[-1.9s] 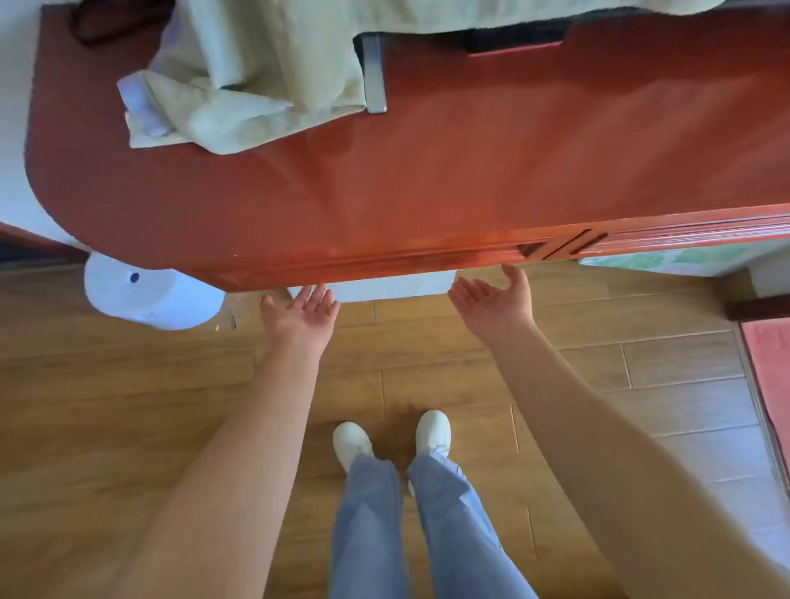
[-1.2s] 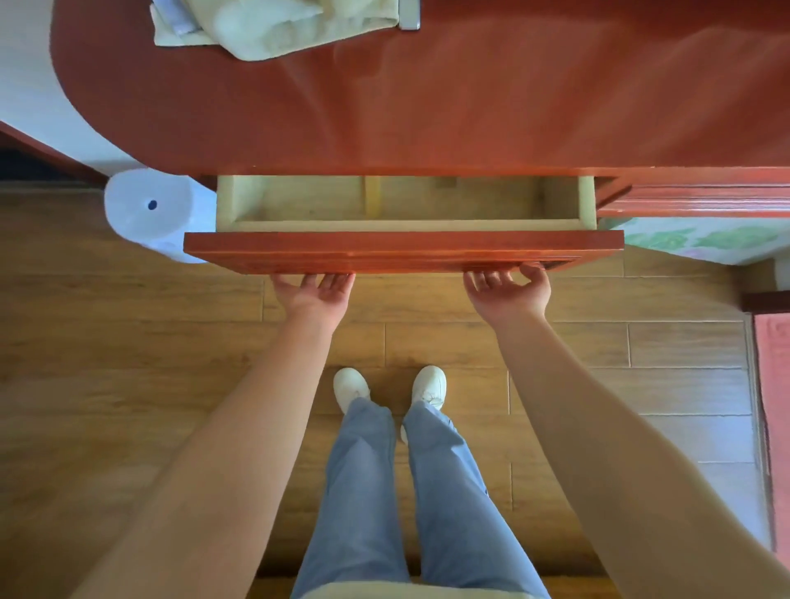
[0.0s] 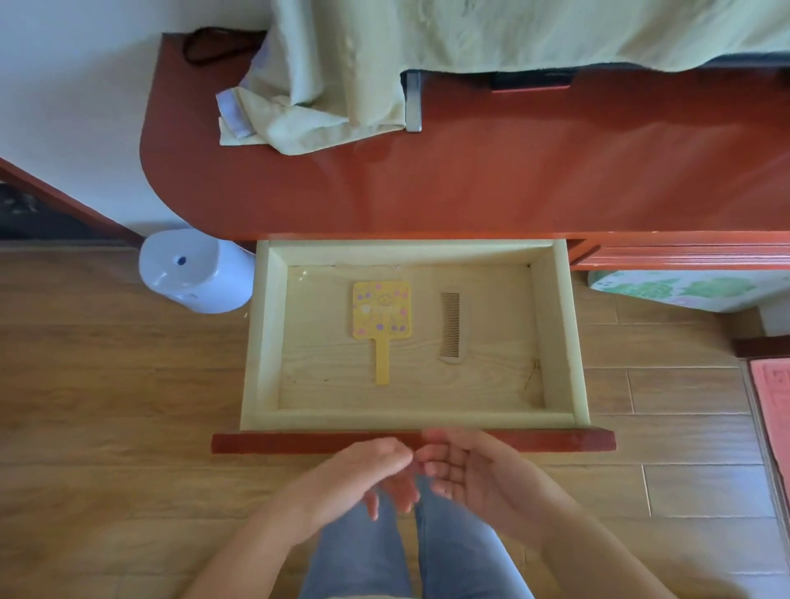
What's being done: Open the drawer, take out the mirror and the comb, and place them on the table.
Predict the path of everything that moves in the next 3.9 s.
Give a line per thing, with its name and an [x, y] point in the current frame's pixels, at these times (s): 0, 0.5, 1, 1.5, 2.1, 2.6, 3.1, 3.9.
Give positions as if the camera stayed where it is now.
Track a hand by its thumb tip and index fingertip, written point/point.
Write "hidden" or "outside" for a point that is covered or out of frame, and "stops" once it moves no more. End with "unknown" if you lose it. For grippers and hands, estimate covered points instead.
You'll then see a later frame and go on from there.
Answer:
yellow hand mirror: [381, 317] [381, 317] [385, 313] [398, 313] [433, 162] [449, 157] stops
cream comb: [453, 326] [453, 326] [455, 318] [467, 321] [537, 181] [516, 178] stops
left hand: [410, 454]/[419, 484] [395, 353]/[369, 360] [390, 354]/[373, 356] [396, 356]/[402, 358] [443, 208]/[439, 206] [463, 206]/[446, 175] [426, 316]/[405, 284] [402, 428]/[369, 362]
right hand: [445, 438]/[418, 440] [448, 336]/[472, 334] [447, 341]/[478, 336] [470, 349]/[468, 336] [543, 207]/[541, 195] [529, 197]/[531, 169] [510, 333]/[512, 309] [469, 424]/[504, 365]

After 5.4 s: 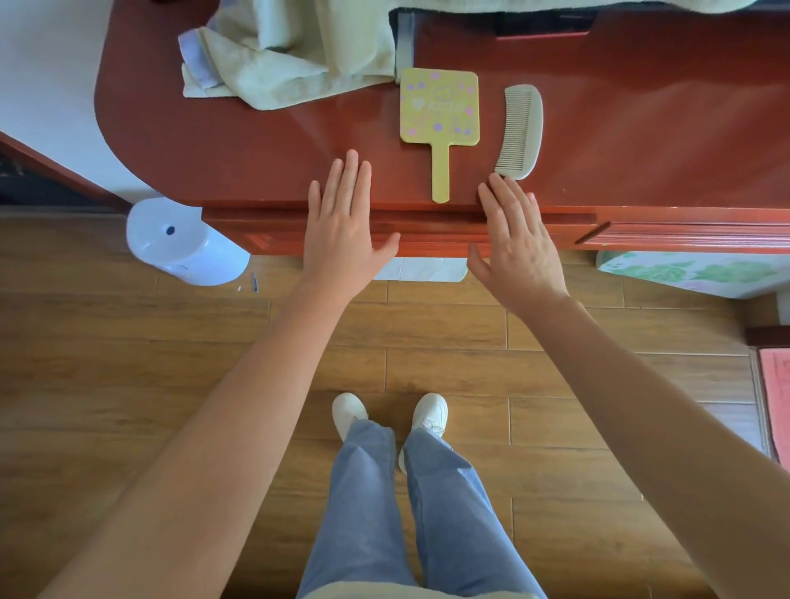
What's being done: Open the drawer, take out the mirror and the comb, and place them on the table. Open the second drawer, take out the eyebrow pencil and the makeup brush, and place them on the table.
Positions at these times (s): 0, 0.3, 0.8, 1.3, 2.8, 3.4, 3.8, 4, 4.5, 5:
wooden drawer with red front: [401, 231] [381, 238] stops
wooden drawer with red front: [691, 235] [691, 235] [691, 235] [691, 235] [691, 235] [726, 239] [738, 268] [732, 298] outside outside
left hand: [393, 231]/[363, 165] [421, 261]/[387, 190] [563, 311]/[545, 205] [705, 400]/[750, 272] [677, 253]/[669, 263] [641, 258]/[642, 241] [640, 332]/[644, 319] [629, 382]/[640, 367] [695, 423]/[699, 430] [679, 285]/[654, 277]
right hand: [478, 242]/[489, 187] [509, 276]/[541, 218] [619, 332]/[704, 272] [778, 440]/outside outside outside outside/[786, 315] outside/[764, 372] outside/[770, 425] [724, 288]/[707, 287]

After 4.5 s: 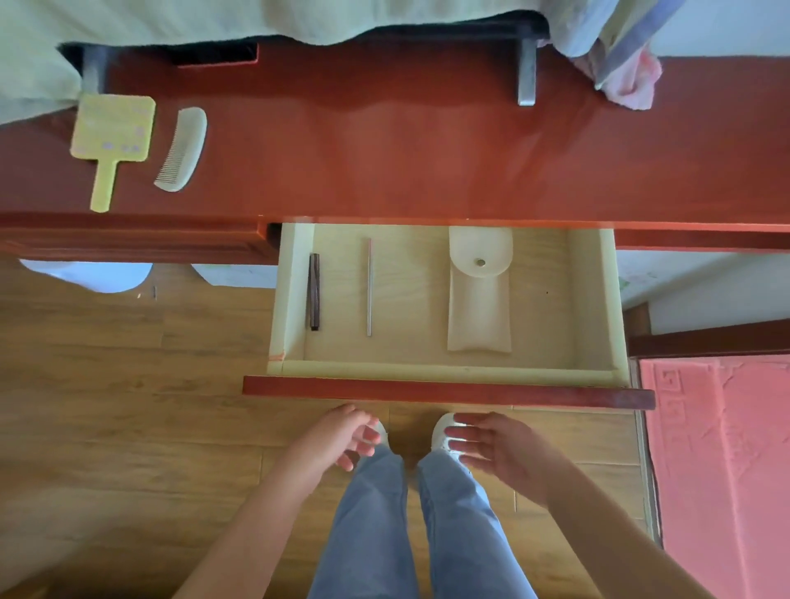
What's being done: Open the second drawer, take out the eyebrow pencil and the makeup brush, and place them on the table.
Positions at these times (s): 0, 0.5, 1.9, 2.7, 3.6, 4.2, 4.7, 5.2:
dark eyebrow pencil: [315, 291] [308, 273] [337, 150] stops
thin white makeup brush: [369, 287] [369, 287] [406, 146] [399, 149] stops
cream snap pouch: [479, 288] [479, 288] [479, 288] [479, 288] [515, 317] [529, 146] [526, 136] [526, 136]
left hand: [366, 419]/[376, 427] [334, 289]/[330, 281] [351, 152]/[353, 121] [391, 186]/[401, 183] [482, 318]/[473, 312] [493, 148]/[491, 137] [453, 273]/[440, 254] [403, 400]/[362, 341]
right hand: [472, 427]/[452, 424] [382, 292]/[374, 291] [400, 166]/[406, 178] [489, 240]/[492, 249] [547, 331]/[533, 330] [574, 165]/[558, 155] [577, 289]/[574, 271] [496, 401]/[538, 351]

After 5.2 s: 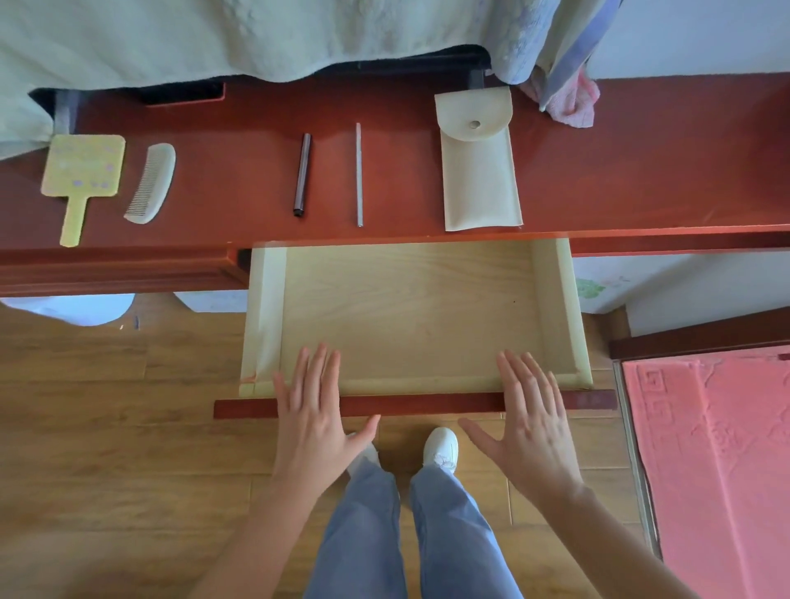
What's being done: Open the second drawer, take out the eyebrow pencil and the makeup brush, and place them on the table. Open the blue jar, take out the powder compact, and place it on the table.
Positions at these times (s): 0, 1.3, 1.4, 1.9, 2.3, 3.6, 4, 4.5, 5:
wooden drawer with red front: [415, 327] [410, 264] stops
left hand: [375, 415]/[333, 358] [373, 254]/[334, 199] [374, 258]/[334, 200] [438, 277]/[399, 199] [619, 286]/[576, 181] outside outside outside outside
right hand: [463, 409]/[504, 358] [455, 250]/[513, 186] [456, 249]/[512, 186] [487, 285]/[552, 223] [663, 311]/outside outside outside outside outside

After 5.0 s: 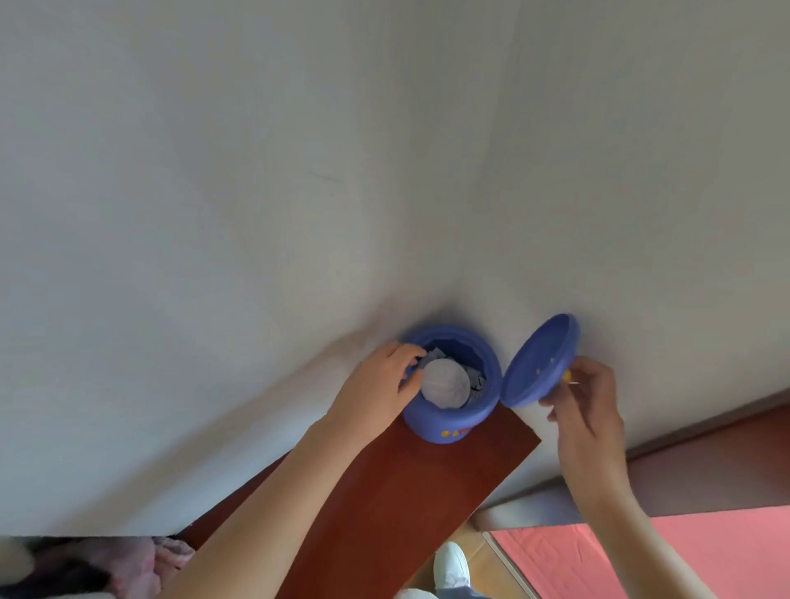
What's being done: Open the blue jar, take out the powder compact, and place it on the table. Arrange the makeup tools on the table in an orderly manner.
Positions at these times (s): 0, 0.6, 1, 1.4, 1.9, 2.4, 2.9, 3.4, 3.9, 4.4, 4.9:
blue jar lid with yellow knob: [541, 361] [566, 410] [491, 372] [442, 369] [443, 369] [436, 393] [436, 393] hidden hidden hidden hidden
round white powder compact: [444, 383] [458, 392] [384, 390] [347, 489] [326, 501] [323, 495] stops
left hand: [416, 371]/[423, 353] [447, 373]/[454, 360] [378, 369]/[379, 360] [339, 464]/[339, 460] [312, 473]/[317, 466] [279, 501]/[236, 470] outside unknown
right hand: [552, 374]/[557, 364] [580, 435]/[584, 413] [508, 381]/[506, 361] [454, 365]/[446, 350] [451, 364]/[447, 340] [321, 416]/[308, 398] outside outside unknown

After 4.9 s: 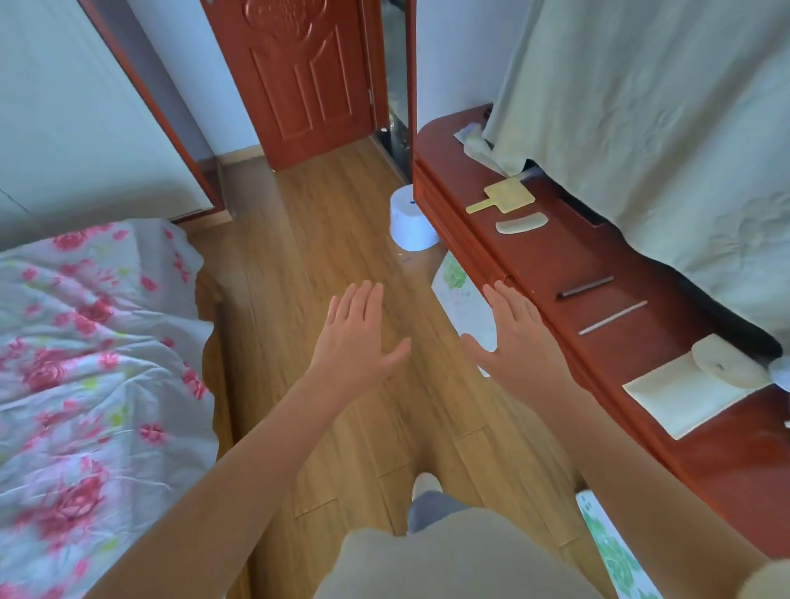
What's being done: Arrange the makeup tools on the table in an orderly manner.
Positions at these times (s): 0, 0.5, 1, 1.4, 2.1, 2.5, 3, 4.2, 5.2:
dark eyebrow pencil: [584, 288] [584, 288] [584, 288] [584, 288] [590, 265] [580, 223] [583, 234] [617, 184] [617, 184]
dark pencil cap: hidden hidden hidden hidden hidden hidden [578, 205] [557, 252] [557, 252]
small clear brush cap: hidden hidden hidden hidden hidden hidden hidden [634, 280] [593, 296]
left hand: [408, 333]/[375, 275] [461, 237]/[449, 197] [505, 208]/[522, 180] [547, 237]/[571, 205] [586, 257]/[590, 262] [593, 241]/[591, 253] [582, 209]/[577, 220] [638, 283]/[630, 295] [602, 300]/[600, 292]
right hand: [464, 336]/[492, 294] [498, 249]/[527, 232] [528, 236]/[582, 222] [565, 256]/[619, 254] [578, 282]/[593, 291] [566, 260]/[560, 261] [565, 282]/[561, 290] [604, 307]/[613, 307] [599, 309]/[607, 316]

